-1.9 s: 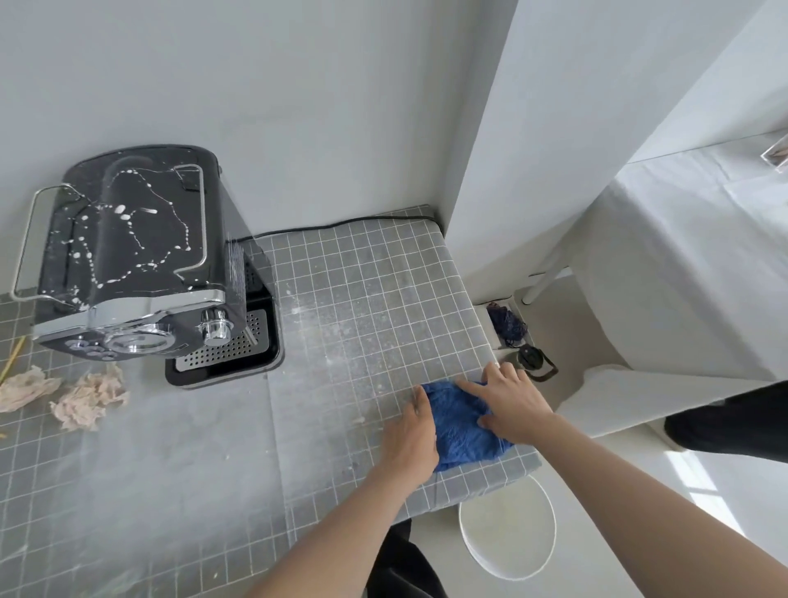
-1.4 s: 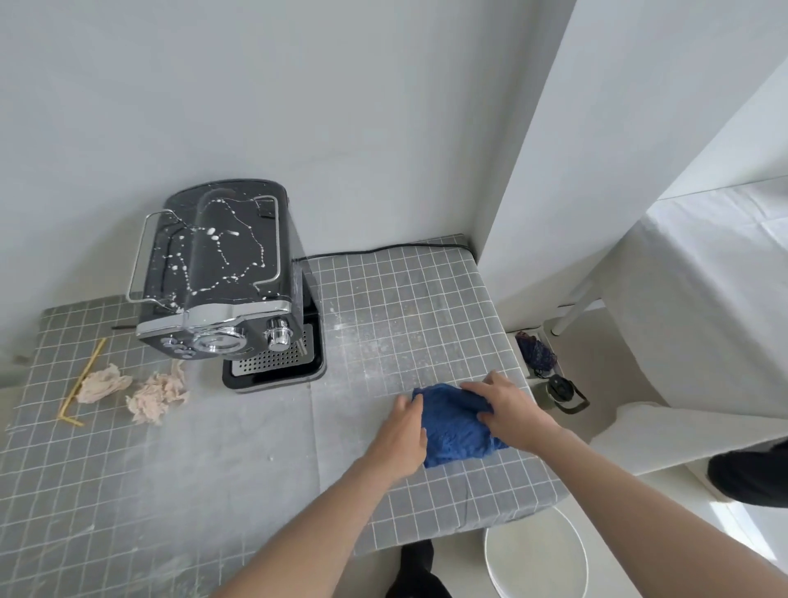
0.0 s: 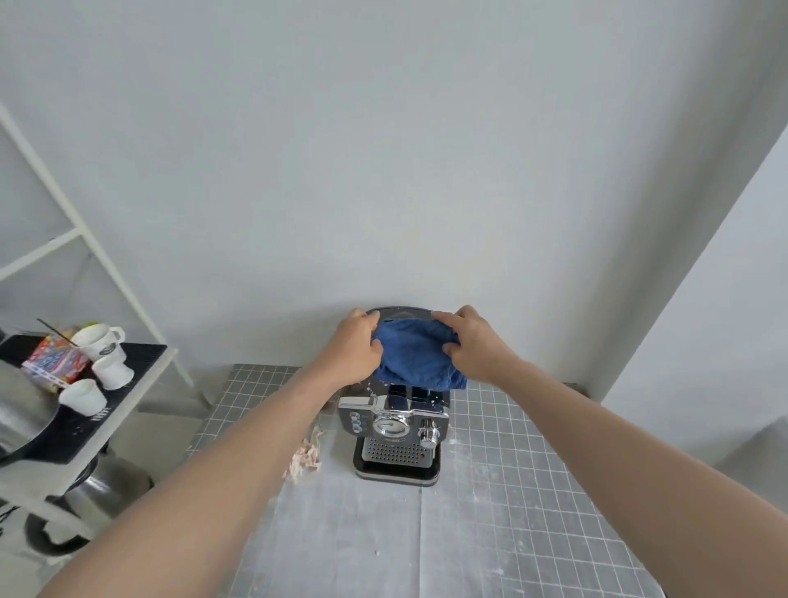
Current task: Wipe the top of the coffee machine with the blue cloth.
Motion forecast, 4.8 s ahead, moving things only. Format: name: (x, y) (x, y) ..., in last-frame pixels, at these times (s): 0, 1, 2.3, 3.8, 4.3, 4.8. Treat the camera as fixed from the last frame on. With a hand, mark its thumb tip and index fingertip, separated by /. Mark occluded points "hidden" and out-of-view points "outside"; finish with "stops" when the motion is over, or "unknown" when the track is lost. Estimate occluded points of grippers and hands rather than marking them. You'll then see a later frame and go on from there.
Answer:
blue cloth: (416, 353) (396, 347) (403, 339) (404, 349) (398, 353) (389, 360)
left hand: (373, 338)/(376, 319) (414, 371)/(421, 349) (422, 360)/(417, 338) (414, 374)/(431, 371) (403, 377)/(425, 376) (393, 383)/(410, 380)
right hand: (451, 344)/(437, 312) (445, 372)/(451, 351) (448, 377)/(452, 360) stops

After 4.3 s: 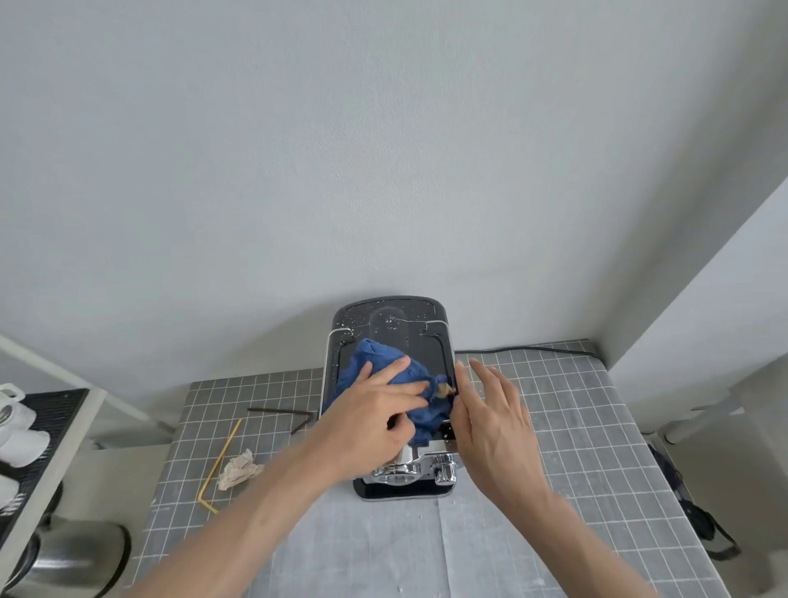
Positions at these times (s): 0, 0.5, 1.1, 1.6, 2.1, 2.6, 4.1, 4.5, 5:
blue cloth: (392, 390) (381, 402) (380, 409) (375, 358) (367, 392) (355, 379) (388, 327) (418, 311) (389, 315)
left hand: (403, 413)/(431, 403) (390, 424)/(412, 414) (393, 442)/(420, 432) (397, 358)/(381, 321) (399, 407)/(369, 365) (381, 379)/(369, 349) (405, 337)/(402, 306) (401, 316)/(422, 317) (352, 319)/(393, 318)

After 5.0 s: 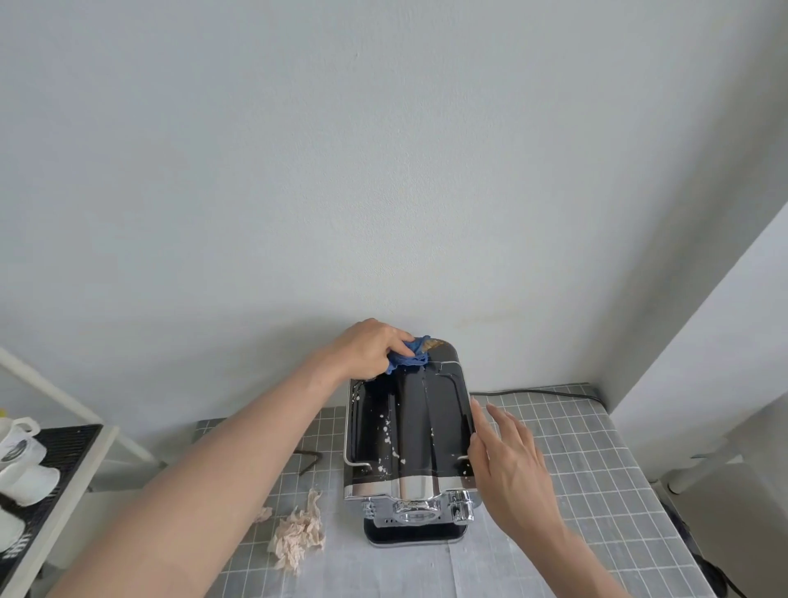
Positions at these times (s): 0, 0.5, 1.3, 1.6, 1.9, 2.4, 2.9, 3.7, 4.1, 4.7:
blue cloth: (408, 355) (437, 354) (393, 357) (374, 353) (430, 343) (380, 348) (440, 346) (393, 383) (396, 381) (393, 420)
left hand: (373, 358)/(411, 358) (421, 356)/(453, 363) (371, 346)/(407, 348) (348, 349)/(380, 351) (402, 344)/(439, 347) (355, 345)/(387, 345) (423, 350)/(428, 358) (405, 419)/(432, 390) (420, 399)/(425, 363) (423, 460)/(414, 400)

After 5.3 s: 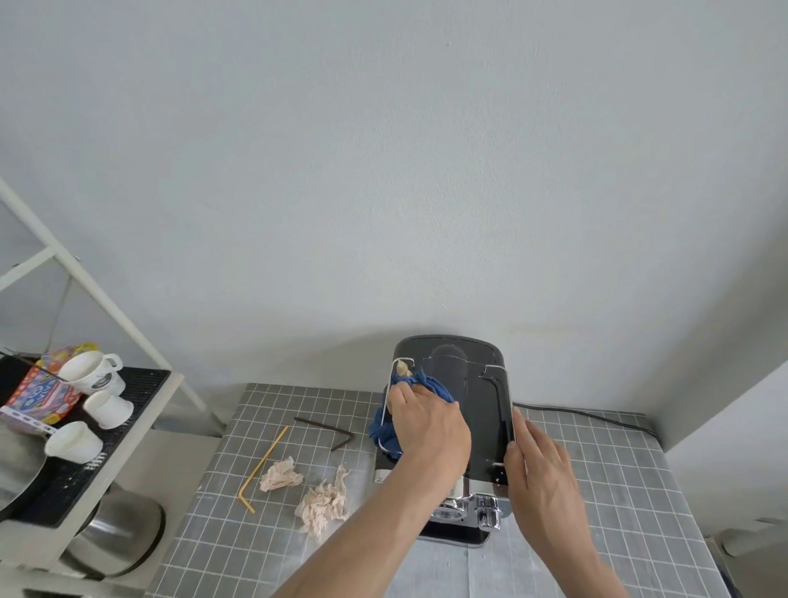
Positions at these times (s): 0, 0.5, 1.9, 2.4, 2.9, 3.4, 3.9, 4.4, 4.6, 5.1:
blue cloth: (410, 407) (413, 394) (432, 441) (438, 371) (432, 441) (433, 403) (432, 462) (466, 485) stops
left hand: (447, 401)/(416, 405) (450, 388)/(413, 369) (471, 471)/(473, 475) (464, 377)/(460, 380) (473, 474)/(466, 477) (466, 413)/(471, 416) (480, 525)/(478, 510) (509, 534)/(528, 506) (508, 528)/(526, 492) (507, 525)/(522, 487)
right hand: (518, 450)/(516, 408) (521, 446)/(514, 409) (517, 448)/(515, 414) (521, 446)/(518, 412) (520, 448)/(514, 415) (518, 445)/(514, 411) (516, 439)/(513, 407) (505, 407)/(510, 368) stops

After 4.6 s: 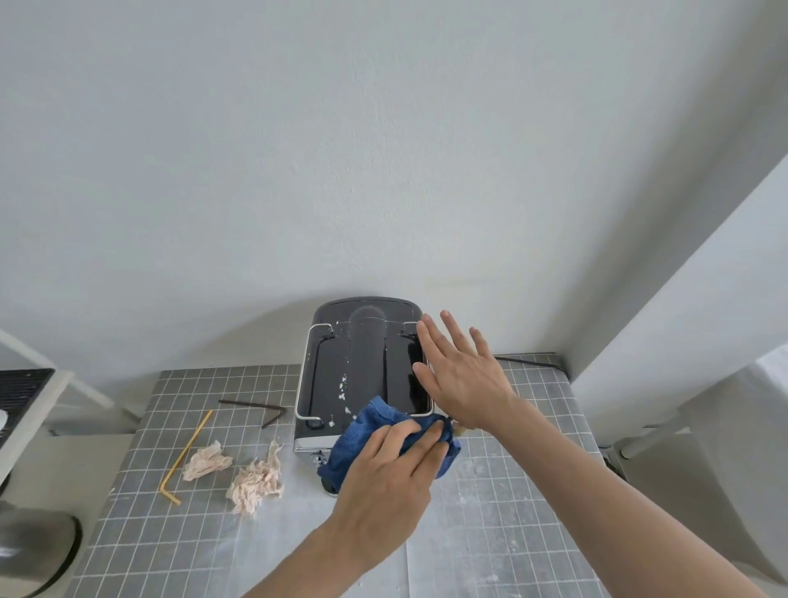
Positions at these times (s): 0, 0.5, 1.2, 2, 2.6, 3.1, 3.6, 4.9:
blue cloth: (387, 439) (387, 442) (355, 437) (371, 392) (372, 390) (382, 388) (388, 394) (350, 351)
left hand: (426, 473)/(442, 437) (425, 470)/(438, 434) (365, 452)/(385, 419) (372, 409)/(407, 407) (383, 415)/(419, 400) (379, 398)/(421, 391) (380, 393)/(425, 405) (363, 374)/(362, 319)
right hand: (421, 359)/(424, 321) (420, 363)/(425, 323) (425, 362)/(425, 325) (443, 422)/(452, 377) (426, 430)/(441, 381) (452, 414)/(468, 375) (468, 412)/(482, 376) (429, 388)/(427, 352)

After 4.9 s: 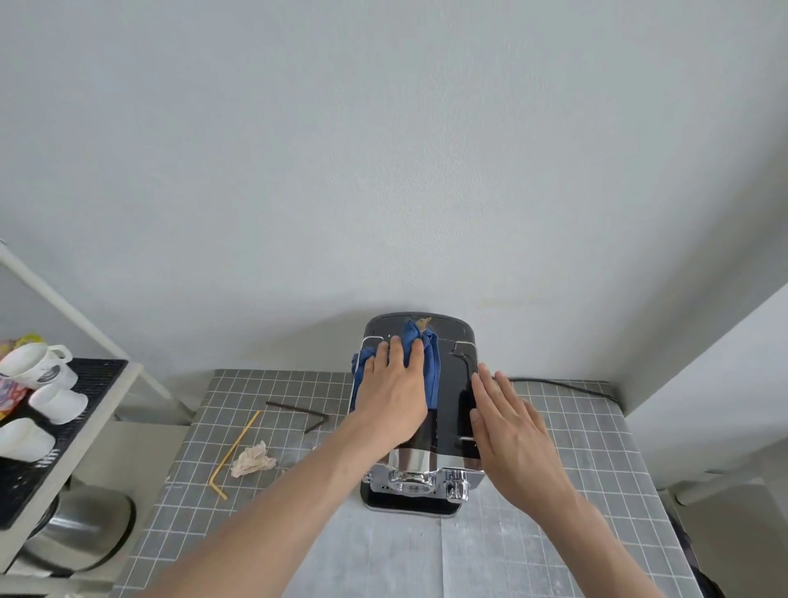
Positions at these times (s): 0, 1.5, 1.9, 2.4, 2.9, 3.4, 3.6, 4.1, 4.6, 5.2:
blue cloth: (400, 366) (396, 393) (409, 370) (410, 371) (409, 389) (407, 366) (406, 380) (407, 362) (404, 368) (424, 375)
left hand: (411, 390)/(413, 335) (410, 444)/(394, 389) (411, 398)/(398, 347) (412, 409)/(387, 363) (412, 432)/(386, 381) (401, 395)/(385, 355) (400, 419)/(385, 377) (401, 395)/(382, 352) (405, 407)/(382, 368) (416, 396)/(406, 357)

